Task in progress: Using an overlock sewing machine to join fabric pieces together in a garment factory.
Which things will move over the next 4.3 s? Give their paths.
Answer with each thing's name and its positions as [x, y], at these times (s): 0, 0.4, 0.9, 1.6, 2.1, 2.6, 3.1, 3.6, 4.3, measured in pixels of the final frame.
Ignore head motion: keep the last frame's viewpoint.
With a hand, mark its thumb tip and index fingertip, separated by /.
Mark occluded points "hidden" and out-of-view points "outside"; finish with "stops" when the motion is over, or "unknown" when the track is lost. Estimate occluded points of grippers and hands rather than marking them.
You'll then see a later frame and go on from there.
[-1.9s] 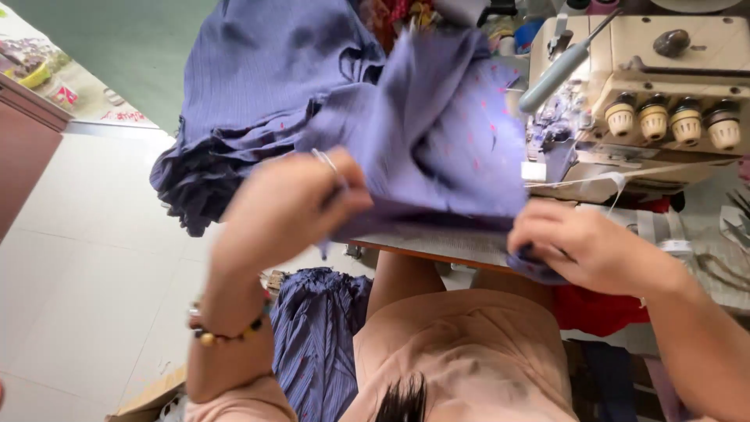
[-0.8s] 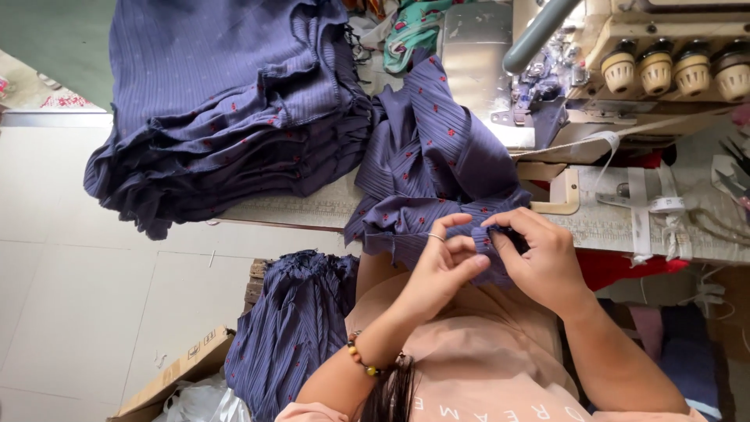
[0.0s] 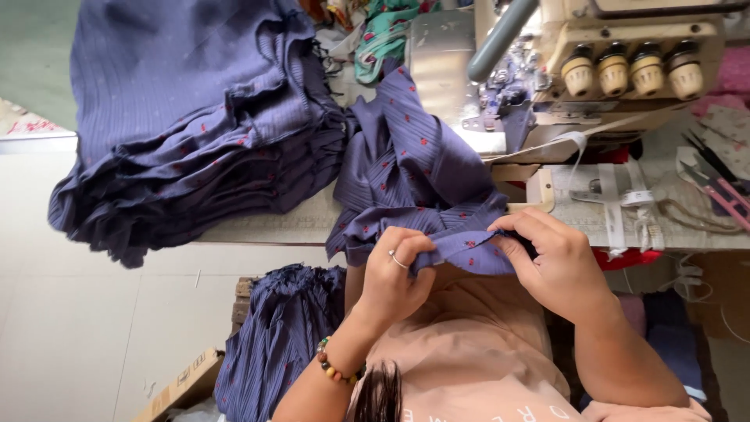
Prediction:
purple ribbed garment piece with red print: [416, 170] [410, 171] [411, 178] [400, 181] [401, 182] [400, 176] stops
narrow purple fabric band: [463, 249] [465, 246] [461, 253] [450, 267] [433, 264] [422, 243] [416, 221] [417, 230] [414, 232]
left hand: [422, 259]/[432, 246] [424, 237]/[430, 234] [440, 258]/[427, 257] [428, 262]/[433, 255] [421, 267]/[421, 262] [405, 245]/[405, 240] [405, 226]/[399, 222] [401, 241]/[397, 239] [400, 239]/[394, 239]
right hand: [496, 233]/[492, 229] [505, 238]/[501, 231] [498, 256]/[494, 251] [478, 268]/[478, 263] [452, 264]/[447, 261] [435, 244]/[434, 239] [426, 224]/[428, 217] [423, 235]/[419, 204] [419, 233]/[419, 227]

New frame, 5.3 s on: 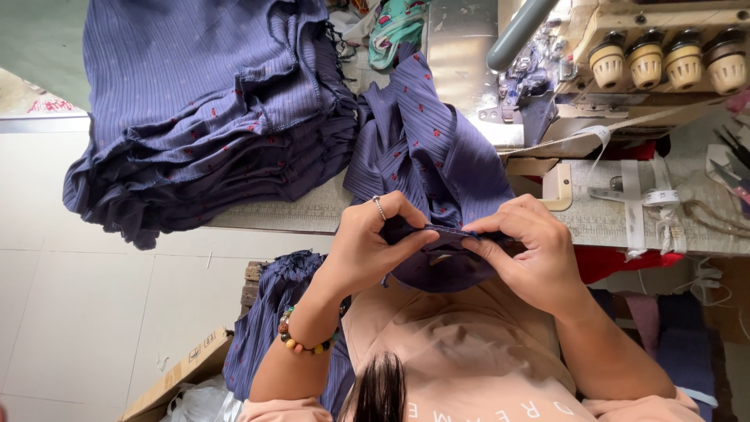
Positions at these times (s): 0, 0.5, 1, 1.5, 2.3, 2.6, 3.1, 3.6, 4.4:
purple ribbed garment piece with red print: [428, 164] [442, 184] [414, 198] [453, 177] [462, 157] [464, 142] [459, 137] [450, 134] [457, 118]
narrow purple fabric band: [449, 236] [489, 201] [444, 170] [497, 143] [500, 130] hidden hidden hidden hidden
left hand: [428, 233]/[421, 227] [482, 199]/[479, 191] [432, 156]/[429, 131] [485, 122]/[486, 96] [488, 108]/[488, 94] [495, 93]/[491, 79] [497, 83]/[494, 67] [490, 84]/[490, 76] [428, 115]/[412, 122]
right hand: [469, 236]/[472, 232] [483, 209]/[487, 201] [446, 184]/[450, 177] [508, 150]/[522, 143] [510, 139]/[531, 127] [514, 132]/[535, 119] [511, 128]/[534, 119] [512, 126]/[531, 117] [524, 164]/[535, 156]

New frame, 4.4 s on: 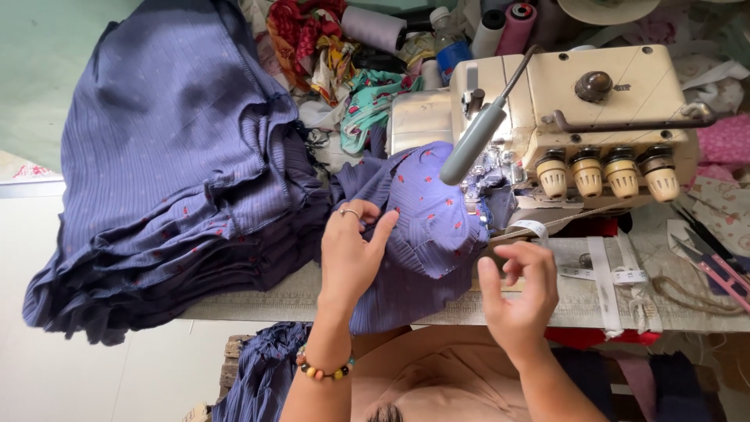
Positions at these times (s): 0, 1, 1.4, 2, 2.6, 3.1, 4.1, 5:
purple ribbed garment piece with red print: [410, 234] [387, 250] [386, 247] [374, 274] stops
narrow purple fabric band: hidden [438, 260] [448, 260] [444, 261] [437, 254] [434, 253] [379, 211] [382, 199]
left hand: [390, 212]/[377, 217] [413, 271]/[410, 269] [424, 271]/[415, 266] [442, 254]/[440, 267] [422, 244]/[413, 228] [413, 236]/[406, 224] [369, 234]/[365, 201] [367, 210]/[346, 171]
right hand: [485, 259]/[496, 252] [417, 334]/[424, 332] [429, 307]/[441, 287] [433, 325]/[436, 323] [455, 297]/[466, 291] [460, 289]/[479, 274] [393, 246]/[430, 237] [421, 227]/[426, 208]

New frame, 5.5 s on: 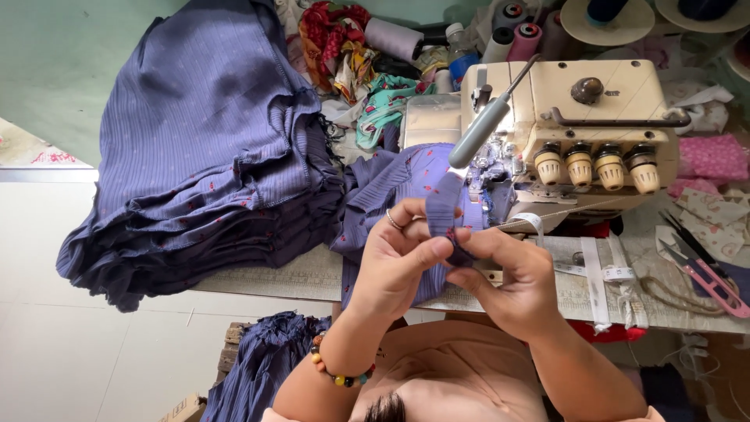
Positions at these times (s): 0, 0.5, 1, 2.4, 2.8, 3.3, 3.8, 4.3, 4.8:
purple ribbed garment piece with red print: [393, 199] [393, 199] [393, 199] [393, 199] [393, 199] [393, 199] [393, 199] [413, 214] [404, 240]
narrow purple fabric band: [443, 213] [476, 258] [475, 262] [472, 262] [477, 266] [478, 263] [478, 261] [480, 272] [481, 271]
left hand: [447, 243]/[438, 212] [471, 290]/[470, 283] [459, 226]/[474, 214] [476, 286]/[473, 294] [474, 284]/[487, 293] [478, 285]/[482, 294] [478, 282]/[483, 291] [438, 250]/[442, 232] [434, 313]/[436, 322]
right hand: [449, 271]/[455, 248] [470, 347]/[485, 339] [468, 335]/[487, 340] [468, 349]/[485, 330] [471, 359]/[489, 349] [470, 345]/[487, 337] [471, 343]/[488, 338] [467, 359]/[487, 344] [475, 372]/[493, 351]

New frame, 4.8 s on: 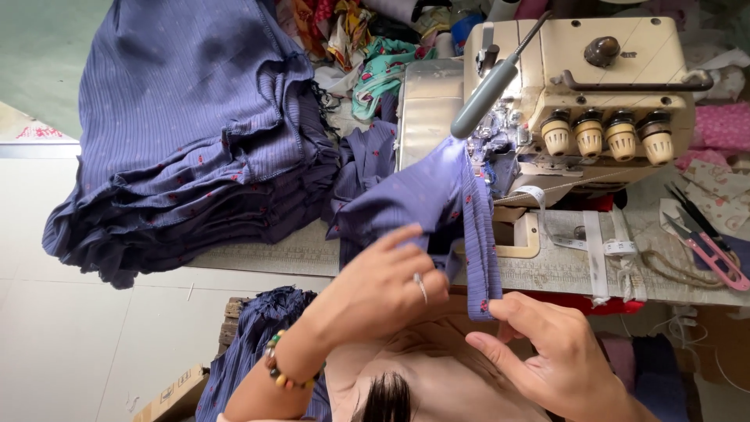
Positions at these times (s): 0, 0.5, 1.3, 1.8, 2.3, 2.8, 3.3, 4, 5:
purple ribbed garment piece with red print: [401, 205] [409, 221] [427, 231] [435, 258] [412, 330] [417, 327] [440, 258] [445, 232] [443, 194]
narrow purple fabric band: [480, 240] [475, 239] [471, 234] [467, 248] [469, 266] [473, 269] [458, 255] [441, 245] [482, 213]
left hand: [432, 283]/[433, 292] [464, 356]/[439, 315] [438, 391]/[439, 394] [432, 391]/[442, 387] [440, 383]/[450, 386] [455, 381]/[443, 364] [434, 367]/[412, 353] [382, 347]/[376, 337] [473, 217]/[457, 218]
right hand: [472, 341]/[491, 320] [472, 332]/[480, 316] [464, 338]/[461, 316] [459, 348]/[446, 329] [459, 373]/[457, 361] [444, 388]/[447, 367] [460, 325]/[441, 299] [459, 220]/[459, 216] [481, 255]/[475, 260]

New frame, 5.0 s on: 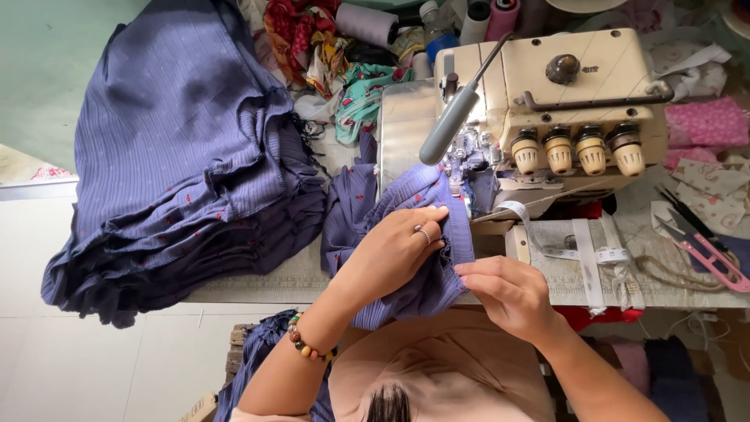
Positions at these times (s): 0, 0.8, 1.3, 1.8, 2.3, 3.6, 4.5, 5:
purple ribbed garment piece with red print: [393, 234] [396, 223] [397, 223] [399, 221] [395, 204] [374, 205] [391, 205] [389, 197]
narrow purple fabric band: [459, 234] [461, 224] [459, 218] [456, 215] [442, 199] [387, 215] [453, 219] [433, 190]
left hand: [449, 240]/[433, 241] [444, 228]/[437, 218] [429, 239]/[418, 239] [415, 221]/[403, 221] [401, 183]/[389, 183] [354, 224]/[346, 239] [417, 219]/[407, 221] [406, 185]/[397, 188]
right hand: [461, 277]/[455, 283] [467, 270]/[462, 272] [465, 261]/[461, 264] [461, 260]/[458, 264] [455, 222]/[453, 223] [414, 210]/[422, 209] [460, 258]/[453, 257] [455, 197]/[460, 198]

